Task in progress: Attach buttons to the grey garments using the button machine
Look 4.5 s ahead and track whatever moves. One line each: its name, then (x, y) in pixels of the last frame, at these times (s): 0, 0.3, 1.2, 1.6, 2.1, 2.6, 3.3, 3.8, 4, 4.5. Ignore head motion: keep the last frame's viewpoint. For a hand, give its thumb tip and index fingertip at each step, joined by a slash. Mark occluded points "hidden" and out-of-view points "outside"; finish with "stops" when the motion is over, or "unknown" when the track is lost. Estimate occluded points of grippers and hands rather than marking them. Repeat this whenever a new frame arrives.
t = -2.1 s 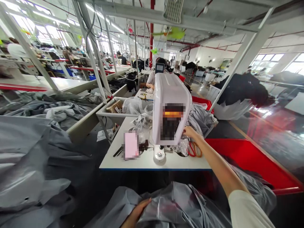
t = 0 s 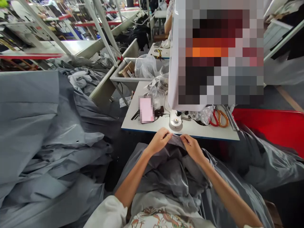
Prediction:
grey garment: (173, 174) (175, 168) (172, 163) (173, 164) (180, 166) (182, 169) (181, 167) stops
left hand: (172, 133)/(170, 138) (171, 123)/(171, 128) (173, 117)/(171, 121) (173, 119)/(176, 117) (177, 122)/(176, 118) stops
right hand: (181, 136)/(180, 140) (179, 133)/(179, 132) (180, 118)/(180, 119) (181, 117)/(181, 120) (211, 117)/(208, 115) (205, 117)/(201, 116) (205, 115)/(203, 114) (206, 117)/(202, 117) (205, 116)/(201, 116) (209, 117)/(210, 115)

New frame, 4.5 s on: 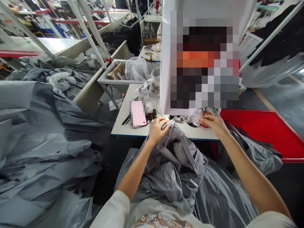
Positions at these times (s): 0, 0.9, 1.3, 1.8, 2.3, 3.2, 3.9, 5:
grey garment: (175, 171) (174, 171) (171, 169) (168, 168) (168, 168) (170, 168) (172, 169) (169, 168)
right hand: (200, 119)/(200, 118) (202, 118)/(202, 117) (172, 122)/(174, 121) (168, 122)/(169, 124) (168, 122)/(169, 123) (175, 121)/(174, 119) unknown

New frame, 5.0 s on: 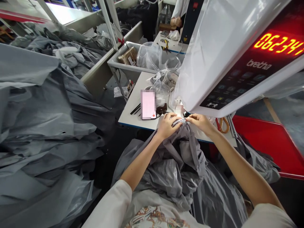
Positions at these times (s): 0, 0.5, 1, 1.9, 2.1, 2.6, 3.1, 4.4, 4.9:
right hand: (186, 118)/(185, 120) (202, 115)/(201, 114) unknown

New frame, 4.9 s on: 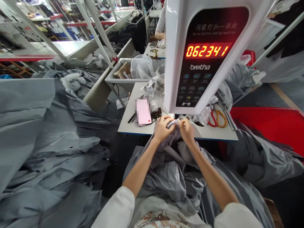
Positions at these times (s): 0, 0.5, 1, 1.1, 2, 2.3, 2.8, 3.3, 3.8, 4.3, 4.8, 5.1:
grey garment: (173, 171) (174, 173) (173, 174) (172, 177) (179, 177) (188, 178) (185, 178) (183, 177) (176, 176) (174, 173) stops
small metal button: hidden hidden hidden hidden hidden hidden hidden (210, 92) (176, 120) (174, 120) (173, 120) (173, 123)
left hand: (175, 125)/(174, 120) (175, 125)/(174, 119) (170, 117)/(167, 123) (166, 118)/(163, 124) (171, 127)/(166, 133) (172, 131)/(167, 136) (172, 133)/(167, 138) (171, 134)/(166, 139) (170, 133)/(167, 138) stops
right hand: (179, 121)/(180, 125) (180, 120)/(181, 125) (178, 120)/(178, 122) (174, 127)/(176, 127) (186, 126)/(185, 124) (212, 93)/(209, 93) (204, 102)/(202, 101) (209, 95)/(209, 95) (178, 123)/(178, 119) (176, 122)/(175, 117) (174, 122)/(175, 118) (179, 122)/(179, 119)

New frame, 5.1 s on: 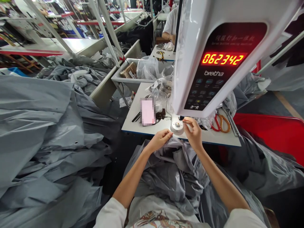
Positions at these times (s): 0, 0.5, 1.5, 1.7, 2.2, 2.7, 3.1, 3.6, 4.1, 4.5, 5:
grey garment: (175, 175) (178, 172) (176, 170) (176, 170) (177, 171) (176, 172) (181, 174) (187, 166) (191, 162) (183, 176) (177, 174)
left hand: (174, 133)/(170, 138) (178, 126)/(175, 132) (174, 123)/(175, 120) (174, 123)/(176, 119) (178, 126)/(178, 123) stops
right hand: (184, 125)/(184, 121) (181, 129)/(181, 133) (180, 121)/(180, 122) (181, 121)/(181, 122) (182, 122)/(182, 121) (182, 122)/(181, 121) (212, 122)/(211, 119) (209, 123)/(207, 125) unknown

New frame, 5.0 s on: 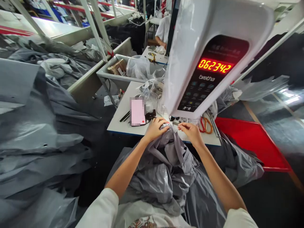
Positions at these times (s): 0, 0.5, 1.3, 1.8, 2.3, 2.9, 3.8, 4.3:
grey garment: (166, 174) (165, 169) (163, 169) (163, 169) (164, 170) (164, 170) stops
right hand: (179, 126)/(178, 126) (169, 122)/(169, 125) (170, 129)/(166, 123) (169, 125)/(168, 124) (171, 124)/(169, 124) (170, 124)/(170, 123) (183, 118)/(182, 117) (185, 118)/(184, 118)

